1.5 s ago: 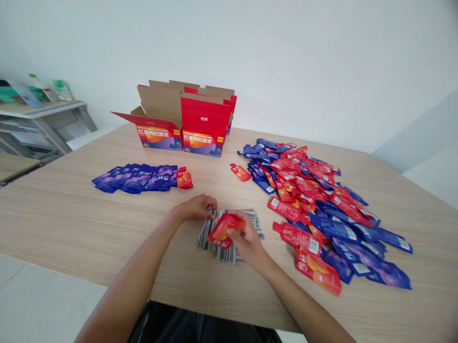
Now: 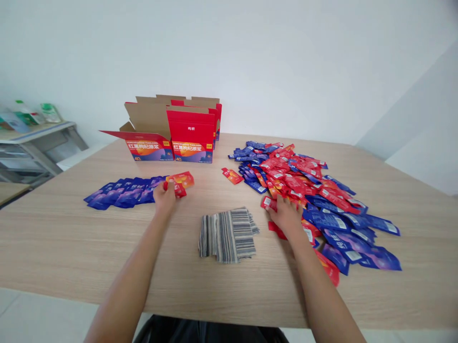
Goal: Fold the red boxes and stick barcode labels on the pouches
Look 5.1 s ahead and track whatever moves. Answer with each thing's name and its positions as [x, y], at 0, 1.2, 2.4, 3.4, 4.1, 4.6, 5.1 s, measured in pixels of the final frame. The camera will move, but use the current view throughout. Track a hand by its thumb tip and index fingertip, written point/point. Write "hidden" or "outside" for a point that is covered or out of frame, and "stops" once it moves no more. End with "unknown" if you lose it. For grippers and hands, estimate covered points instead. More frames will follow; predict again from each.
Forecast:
red pouch: [179, 180] [168, 183] stops
red pouch: [274, 205] [230, 233] [231, 215] [229, 218] [227, 234] [234, 219] [221, 207]
red pouch: [303, 231] [303, 231] [303, 231] [303, 231] [303, 231] [303, 231] [287, 229]
left hand: [175, 179]/[176, 186] [212, 226]/[215, 220] [211, 227]/[215, 220] [207, 230]/[215, 219] [208, 230]/[215, 218] [225, 215]/[224, 205] [222, 217]/[215, 201]
right hand: [268, 205]/[274, 197] [221, 230]/[219, 227] [232, 216]/[227, 208] [229, 217]/[229, 213] [231, 235]/[222, 231] [246, 223]/[231, 217] [274, 229]/[274, 215]

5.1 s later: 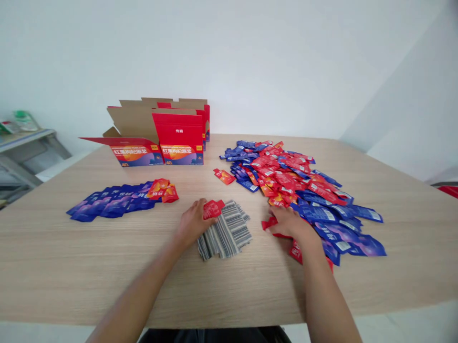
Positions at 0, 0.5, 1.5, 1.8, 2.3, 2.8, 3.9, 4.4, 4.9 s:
red pouch: [213, 209] [155, 184] [155, 191] stops
red pouch: [278, 226] [258, 207] [229, 211] [224, 228] [235, 208] [214, 221] [223, 228] [233, 235] [237, 220]
left hand: [214, 219]/[207, 203] [158, 190]/[148, 184] [217, 234]/[220, 216] [217, 225]/[220, 213] [215, 227]/[219, 218] [208, 238]/[210, 210] [208, 239]/[207, 215] [215, 243]/[217, 223] [217, 245]/[217, 223]
right hand: [266, 226]/[265, 213] [256, 197]/[255, 194] [228, 214]/[222, 210] [225, 230]/[215, 231] [234, 209]/[237, 199] [210, 237]/[209, 226] [222, 229]/[220, 212] [228, 235]/[224, 216] [233, 217]/[233, 201]

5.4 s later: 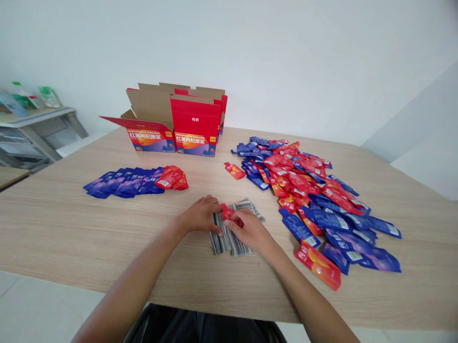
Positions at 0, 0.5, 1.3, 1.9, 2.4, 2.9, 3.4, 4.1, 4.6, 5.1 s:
red pouch: [230, 215] [248, 221] [249, 222] [230, 229] [242, 241] [247, 222] [224, 197] [168, 173] [173, 176] [173, 176]
red pouch: [319, 266] [319, 266] [319, 266] [319, 266] [319, 266] [319, 266] [319, 266] [319, 266] [309, 253] [258, 223]
stack of barcode labels: [235, 229] [237, 228] [239, 229] [236, 229] [241, 240] [243, 236] [238, 241] [238, 241] [238, 241] [228, 236]
left hand: [223, 235]/[223, 215] [222, 235]/[219, 214] [248, 241]/[243, 220] [225, 221]/[231, 212] [238, 243]/[237, 219] [242, 226]/[232, 213] [224, 192]/[222, 199] [166, 172]/[157, 167] [220, 201]/[220, 187] [223, 237]/[230, 211]
right hand: [228, 218]/[234, 221] [249, 225]/[248, 221] [256, 221]/[249, 209] [238, 230]/[232, 233] [247, 240]/[241, 243] [256, 221]/[247, 220] [240, 203]/[233, 198] [246, 214]/[243, 208] [307, 254]/[305, 240] [257, 211]/[256, 205]

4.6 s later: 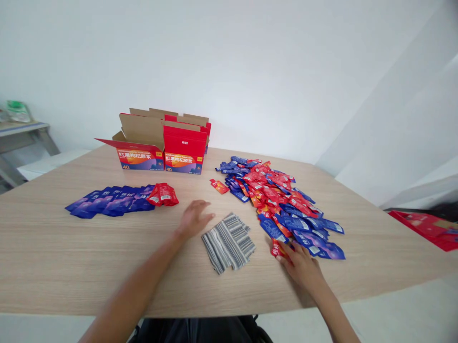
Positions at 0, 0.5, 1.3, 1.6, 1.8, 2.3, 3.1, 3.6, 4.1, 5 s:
red pouch: [283, 252] [242, 228] [219, 224] [221, 234] [220, 242] [206, 235] [209, 226] [214, 219] [208, 226] [226, 206]
stack of barcode labels: [228, 243] [218, 242] [217, 244] [217, 246] [215, 244] [209, 233] [211, 233] [210, 232] stops
left hand: [210, 214]/[208, 201] [213, 246]/[218, 223] [217, 244]/[218, 216] [213, 253]/[219, 220] [204, 247]/[210, 220] [196, 225]/[198, 214] stops
right hand: [283, 255]/[280, 243] [241, 220]/[239, 215] [214, 235]/[214, 219] [213, 242]/[215, 231] [211, 256]/[214, 241] [199, 248]/[200, 223] [202, 236]/[203, 221] [206, 225]/[209, 211] [200, 241]/[204, 219] [222, 203]/[223, 188]

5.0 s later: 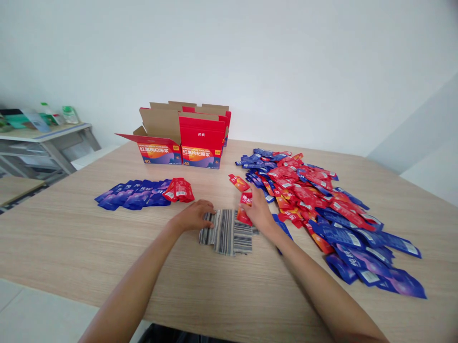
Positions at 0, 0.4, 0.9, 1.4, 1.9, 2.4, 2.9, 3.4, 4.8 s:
red pouch: [245, 208] [220, 237] [229, 221] [236, 207] [232, 215] [227, 210] [173, 185] stops
blue pouch: [283, 230] [283, 230] [283, 230] [283, 230] [283, 230] [283, 230] [283, 238] hidden [236, 207]
left hand: [212, 227]/[215, 214] [209, 227]/[215, 214] [209, 229]/[216, 215] [209, 230]/[215, 215] [209, 230]/[215, 215] [225, 203]/[225, 208] [168, 182]/[163, 175] [166, 181]/[166, 179] [231, 236]/[224, 208]
right hand: [241, 202]/[243, 185] [209, 256]/[211, 239] [227, 225]/[225, 214] [234, 208]/[245, 205] [229, 212]/[238, 214] [232, 198]/[230, 210] [270, 231]/[269, 214] unknown

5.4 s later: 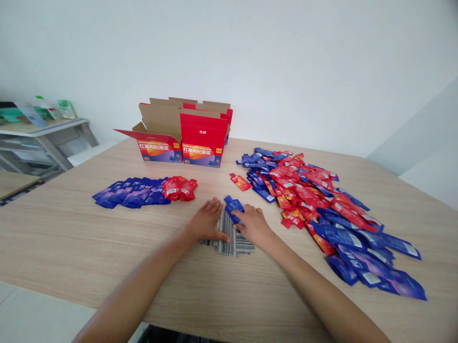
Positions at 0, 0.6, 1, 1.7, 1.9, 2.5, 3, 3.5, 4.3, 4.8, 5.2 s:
blue pouch: [235, 209] [224, 220] [225, 224] [246, 217] [246, 215] [227, 220] [236, 228] [240, 234] [238, 240] [260, 226] [240, 206]
stack of barcode labels: [228, 233] [228, 233] [228, 233] [228, 233] [228, 233] [226, 233] [226, 232] [226, 237] [227, 246] [230, 244] [231, 244]
left hand: [231, 244]/[224, 205] [225, 240]/[222, 206] [220, 241]/[219, 206] [221, 245]/[219, 206] [220, 245]/[220, 207] [220, 243]/[217, 205] [221, 243]/[223, 206] [227, 231]/[222, 207] [224, 216]/[221, 205] [225, 216]/[222, 204] [237, 213]/[238, 211]
right hand: [235, 224]/[232, 212] [225, 237]/[218, 218] [224, 240]/[226, 227] [250, 222]/[243, 207] [246, 216]/[239, 206] [234, 229]/[228, 214] [230, 237]/[228, 235] [231, 243]/[228, 242] [229, 233]/[239, 229] [249, 218]/[260, 217] [244, 193]/[243, 201]

